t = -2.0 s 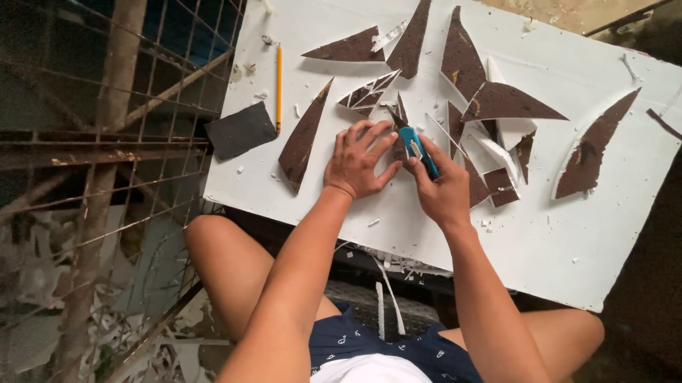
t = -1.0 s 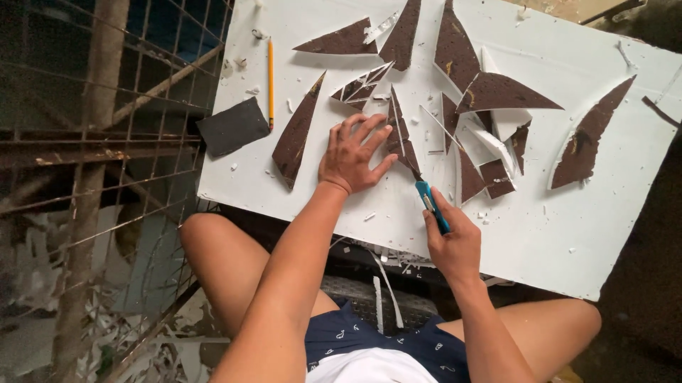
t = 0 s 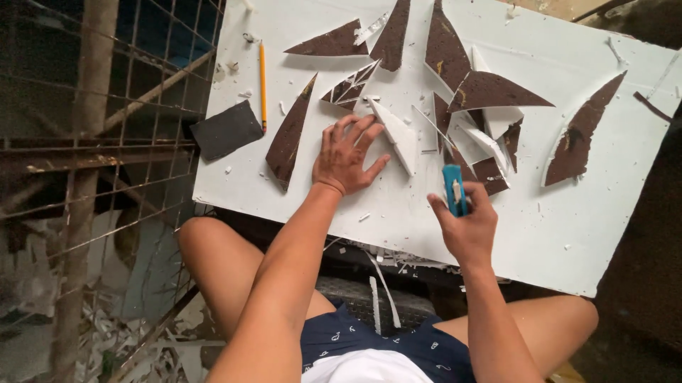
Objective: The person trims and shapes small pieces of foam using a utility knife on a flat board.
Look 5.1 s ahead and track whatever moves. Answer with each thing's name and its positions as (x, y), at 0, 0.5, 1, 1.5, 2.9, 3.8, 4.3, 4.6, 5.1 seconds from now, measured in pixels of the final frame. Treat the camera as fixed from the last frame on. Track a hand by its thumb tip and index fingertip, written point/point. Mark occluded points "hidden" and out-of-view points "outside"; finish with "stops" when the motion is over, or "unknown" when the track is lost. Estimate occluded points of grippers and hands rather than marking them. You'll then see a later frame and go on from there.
teal utility knife: (454, 186) (422, 142) (421, 149) (431, 134) (397, 148) (410, 164) (404, 161) stops
left hand: (387, 155)/(381, 128) (385, 149)/(383, 120) (389, 151)/(390, 122) (391, 154)/(390, 124) (392, 151)/(395, 122) stops
right hand: (425, 198)/(444, 190) (404, 162)/(412, 156) (406, 161)/(415, 149) (425, 144)/(427, 136) (398, 177)/(403, 138) (408, 183)/(418, 149) (402, 177)/(409, 146) stops

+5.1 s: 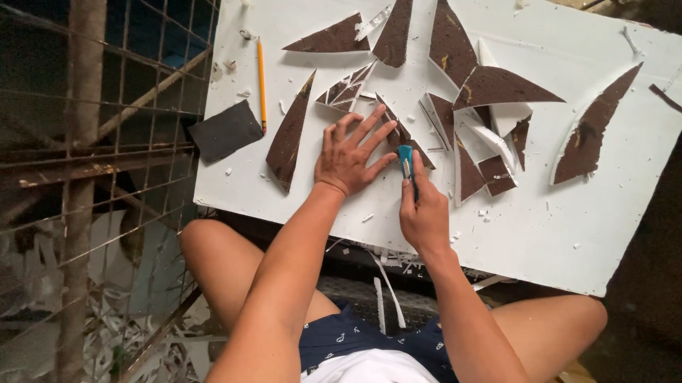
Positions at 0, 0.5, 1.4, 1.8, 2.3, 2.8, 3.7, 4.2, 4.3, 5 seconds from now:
teal utility knife: (407, 165) (405, 163) (413, 171) (412, 160) (411, 170) (422, 175) (415, 176) (439, 179) (445, 165) (431, 144)
narrow brown foam triangle with white grooves: (402, 136) (401, 135) (401, 133) (400, 133) (402, 134) (401, 133) (401, 134) (402, 134) (402, 132) (412, 120)
left hand: (395, 151)/(397, 121) (395, 153)/(395, 121) (391, 147)/(402, 125) (392, 146)/(403, 124) (392, 147)/(402, 124) (392, 146)/(401, 123) (393, 146)/(401, 124) (392, 147)/(400, 122) (392, 147)/(397, 121) (384, 146)/(381, 126)
right hand: (406, 182)/(411, 149) (408, 180)/(411, 148) (410, 190)/(419, 154) (412, 182)/(415, 144) (411, 197)/(416, 160) (420, 192)/(429, 160) (416, 195)/(421, 162) (427, 192)/(446, 164) (423, 180)/(447, 157) (408, 157)/(431, 142)

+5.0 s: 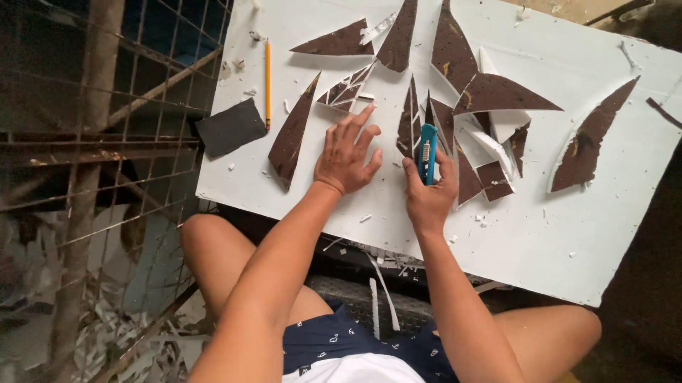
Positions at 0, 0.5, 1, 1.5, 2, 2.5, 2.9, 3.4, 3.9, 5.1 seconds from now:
teal utility knife: (427, 148) (436, 169) (421, 147) (436, 163) (409, 147) (442, 155) (408, 166) (408, 163) (405, 158) (393, 154)
narrow brown foam triangle with white grooves: (409, 124) (385, 169) (381, 182) (397, 145) (385, 163) (373, 142) (366, 121) (382, 124) (385, 123) (388, 124)
left hand: (382, 149)/(379, 130) (378, 173)/(333, 132) (364, 199)/(354, 185) (383, 175)/(372, 164) (374, 159)/(361, 127) (360, 148)/(343, 141) (372, 152)/(350, 152) (381, 153)/(376, 123) (383, 157)/(377, 123) (384, 157)/(385, 124)
right hand: (405, 160)/(427, 146) (412, 185)/(429, 170) (406, 168)/(420, 143) (416, 174)/(432, 160) (397, 172)/(408, 146) (435, 177)/(443, 153) (405, 187)/(417, 149) (403, 183)/(418, 146) (401, 180)/(413, 143) (393, 175)/(396, 138)

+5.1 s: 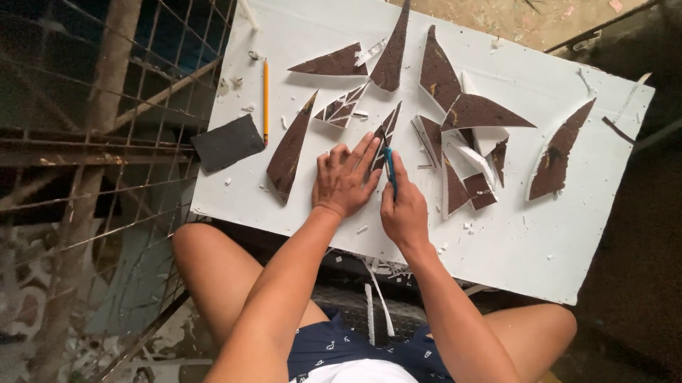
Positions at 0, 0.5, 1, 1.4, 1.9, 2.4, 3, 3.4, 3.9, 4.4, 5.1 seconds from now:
right hand: (390, 187)/(393, 152) (388, 185)/(390, 149) (393, 201)/(395, 164) (394, 186)/(398, 148) (394, 185)/(397, 148) (394, 189)/(397, 151) (396, 197)/(403, 160) (391, 193)/(395, 158) (386, 192)/(393, 156) (394, 192)/(403, 160) (399, 187)/(402, 161)

